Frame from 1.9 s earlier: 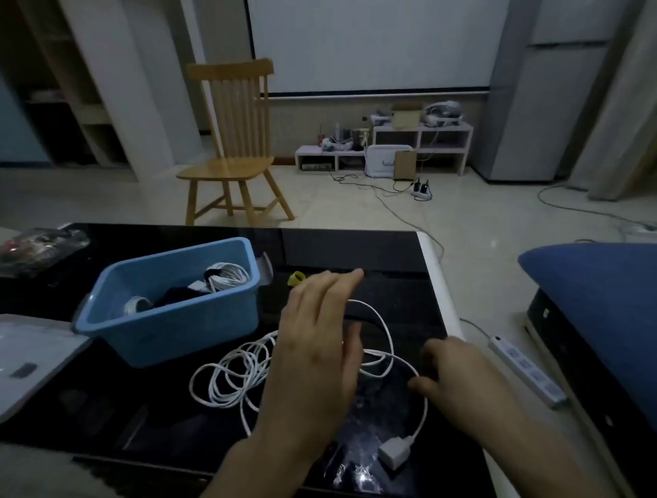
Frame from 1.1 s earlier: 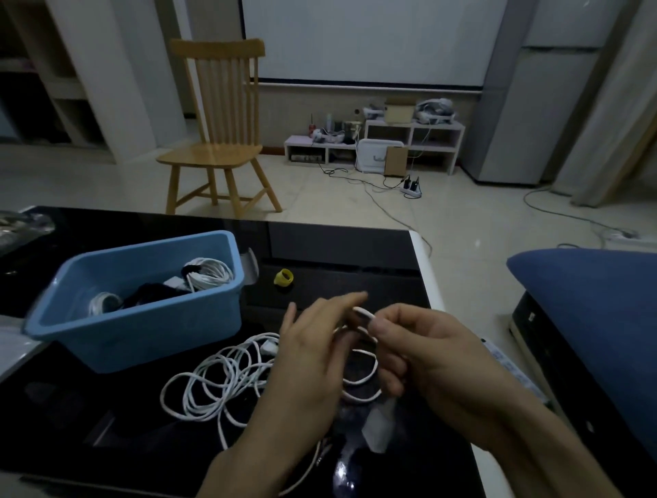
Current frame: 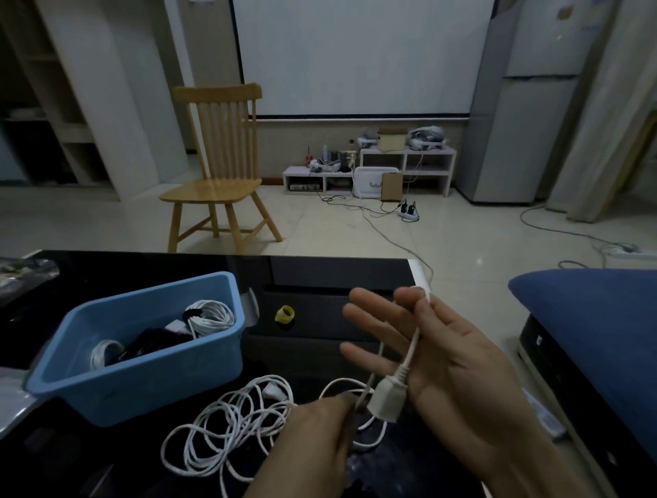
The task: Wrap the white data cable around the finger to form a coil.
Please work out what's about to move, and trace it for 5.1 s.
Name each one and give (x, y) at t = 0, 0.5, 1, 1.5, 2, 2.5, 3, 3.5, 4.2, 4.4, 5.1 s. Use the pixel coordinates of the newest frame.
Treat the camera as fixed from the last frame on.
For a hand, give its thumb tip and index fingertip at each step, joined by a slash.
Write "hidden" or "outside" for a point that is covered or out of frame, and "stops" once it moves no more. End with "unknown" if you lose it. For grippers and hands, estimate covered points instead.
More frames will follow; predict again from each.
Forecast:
white data cable: (269, 413) (338, 410) (313, 412) (293, 422) (342, 392) (349, 382) (358, 388) (327, 407) (324, 394) (321, 385) (367, 371)
left hand: (366, 411)/(377, 396) (354, 417)/(343, 406) (325, 359)/(336, 368) (325, 348)/(346, 347) (362, 377)/(384, 354) (348, 372)/(369, 360) (359, 402)/(382, 401) (328, 364)/(332, 368) (326, 362)/(315, 348) (323, 348)/(326, 347) (363, 398)/(372, 396)
right hand: (416, 305)/(381, 303) (397, 333)/(367, 337) (328, 368)/(303, 392) (341, 339)/(318, 354) (379, 303)/(358, 314) unknown

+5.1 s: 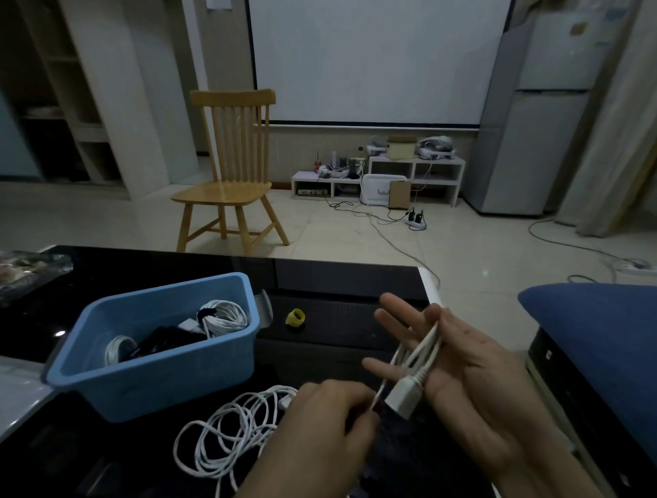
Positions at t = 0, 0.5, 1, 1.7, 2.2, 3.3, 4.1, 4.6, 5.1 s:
white data cable: (395, 375) (406, 391) (364, 422) (338, 426) (428, 355) (419, 396) (465, 418) (468, 423) (414, 403)
left hand: (382, 403)/(390, 402) (381, 425)/(384, 417) (368, 385)/(362, 379) (343, 346)/(348, 352) (376, 398)/(397, 400) (414, 393)/(392, 393) (471, 314)/(456, 308) (479, 304)/(432, 304) (428, 291)/(414, 314)
right hand: (435, 310)/(417, 313) (409, 336)/(379, 345) (343, 373)/(320, 389) (361, 358)/(347, 373) (466, 288)/(449, 296) (404, 350)/(378, 357) (461, 341)/(431, 348) (461, 341)/(412, 343) (434, 344)/(380, 342)

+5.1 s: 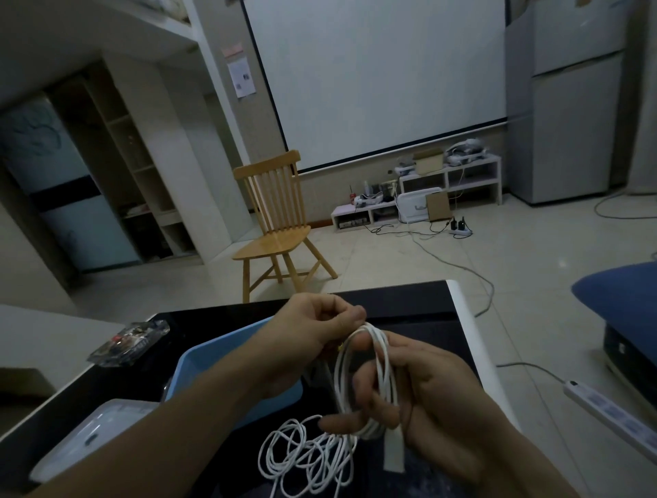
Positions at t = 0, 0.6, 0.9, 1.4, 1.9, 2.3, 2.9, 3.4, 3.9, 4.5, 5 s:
white data cable: (364, 385) (371, 392) (367, 389) (373, 392) (396, 381) (392, 384) (380, 387) (403, 378) (404, 366) (415, 364) (374, 410)
left hand: (367, 311)/(368, 327) (366, 311)/(369, 328) (372, 333)/(365, 331) (372, 326)/(368, 329) (382, 373)/(403, 356) (384, 384)/(395, 398) (382, 370)/(394, 393) (379, 390)/(399, 387) (377, 391)/(399, 390) (377, 420)/(388, 429) (364, 368)/(369, 360)
right hand: (373, 346)/(337, 349) (371, 340)/(336, 343) (373, 342)/(349, 351) (379, 337)/(346, 346) (404, 322)/(375, 310) (404, 327)/(378, 315) (397, 318)/(374, 320) (413, 317)/(395, 313) (422, 319)/(401, 320) (416, 328)/(393, 324) (353, 371)/(333, 382)

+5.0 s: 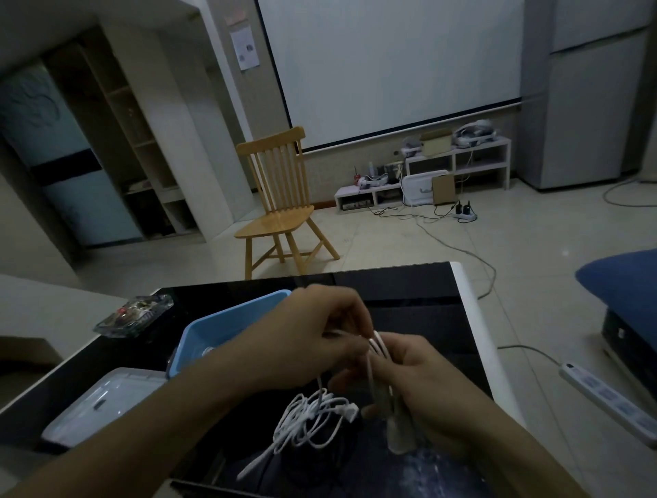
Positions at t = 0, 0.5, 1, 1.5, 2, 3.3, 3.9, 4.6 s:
white data cable: (378, 380) (376, 372) (377, 362) (429, 327) (411, 357) (374, 377) (447, 322) (428, 356)
left hand: (369, 339)/(375, 332) (373, 299)/(371, 292) (380, 292)/(382, 301) (371, 370)/(380, 380) (367, 373)/(369, 384) (393, 307)/(390, 306) (369, 393)/(382, 402) (370, 345)/(377, 352)
right hand: (358, 343)/(338, 352) (383, 321)/(366, 332) (396, 310)/(383, 317) (456, 284)/(437, 279) (407, 316)/(388, 322) (393, 320)/(383, 332) (483, 272)/(465, 277) (420, 308)/(403, 321)

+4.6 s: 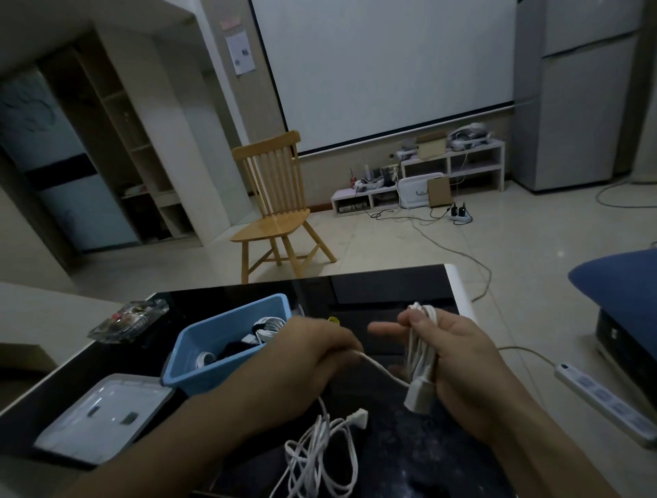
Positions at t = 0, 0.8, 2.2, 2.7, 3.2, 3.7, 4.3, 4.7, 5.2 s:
white data cable: (419, 359) (375, 367) (435, 344) (400, 366) (381, 359) (371, 363) (413, 334) (431, 329) (394, 360)
left hand: (361, 350)/(368, 356) (386, 301)/(388, 303) (362, 393)/(367, 402) (368, 343)/(377, 346) (396, 315)/(397, 293) (392, 298)/(386, 284) (378, 357)/(393, 364) (382, 396)/(383, 403) (375, 340)/(378, 335)
right hand: (411, 311)/(394, 325) (386, 313)/(371, 331) (449, 297)/(434, 303) (397, 318)/(379, 336) (382, 308)/(360, 332) (389, 305)/(373, 326) (431, 284)/(400, 286) (454, 283)/(437, 293) (383, 326)/(361, 344)

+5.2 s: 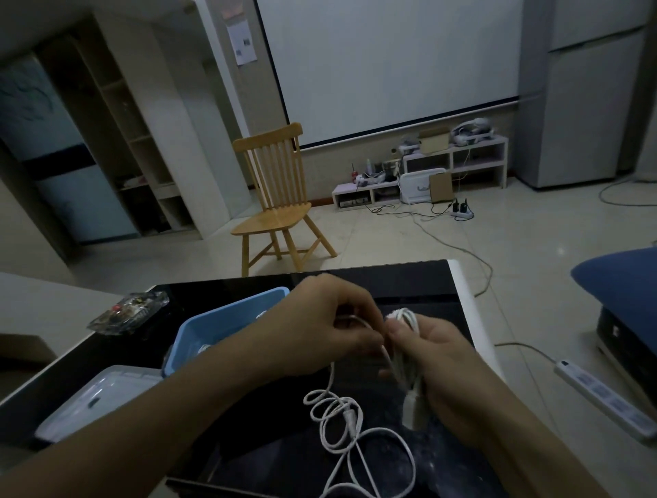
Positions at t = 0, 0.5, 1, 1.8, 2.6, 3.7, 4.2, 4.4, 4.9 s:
white data cable: (402, 354) (368, 377) (406, 339) (413, 370) (361, 389) (425, 354) (379, 380) (365, 390) (366, 391)
left hand: (384, 333)/(386, 329) (380, 313)/(380, 302) (383, 345)/(384, 362) (374, 375)/(372, 373) (378, 309)/(374, 306) (375, 387)/(371, 392) (376, 356)/(370, 352) (374, 341)/(364, 329) (362, 330)/(368, 340)
right hand: (390, 320)/(368, 338) (383, 307)/(359, 349) (430, 282)/(398, 298) (399, 323)/(383, 343) (370, 326)/(362, 356) (421, 311)/(405, 311) (350, 345)/(343, 373) (361, 337)/(337, 378) (371, 329)/(377, 363)

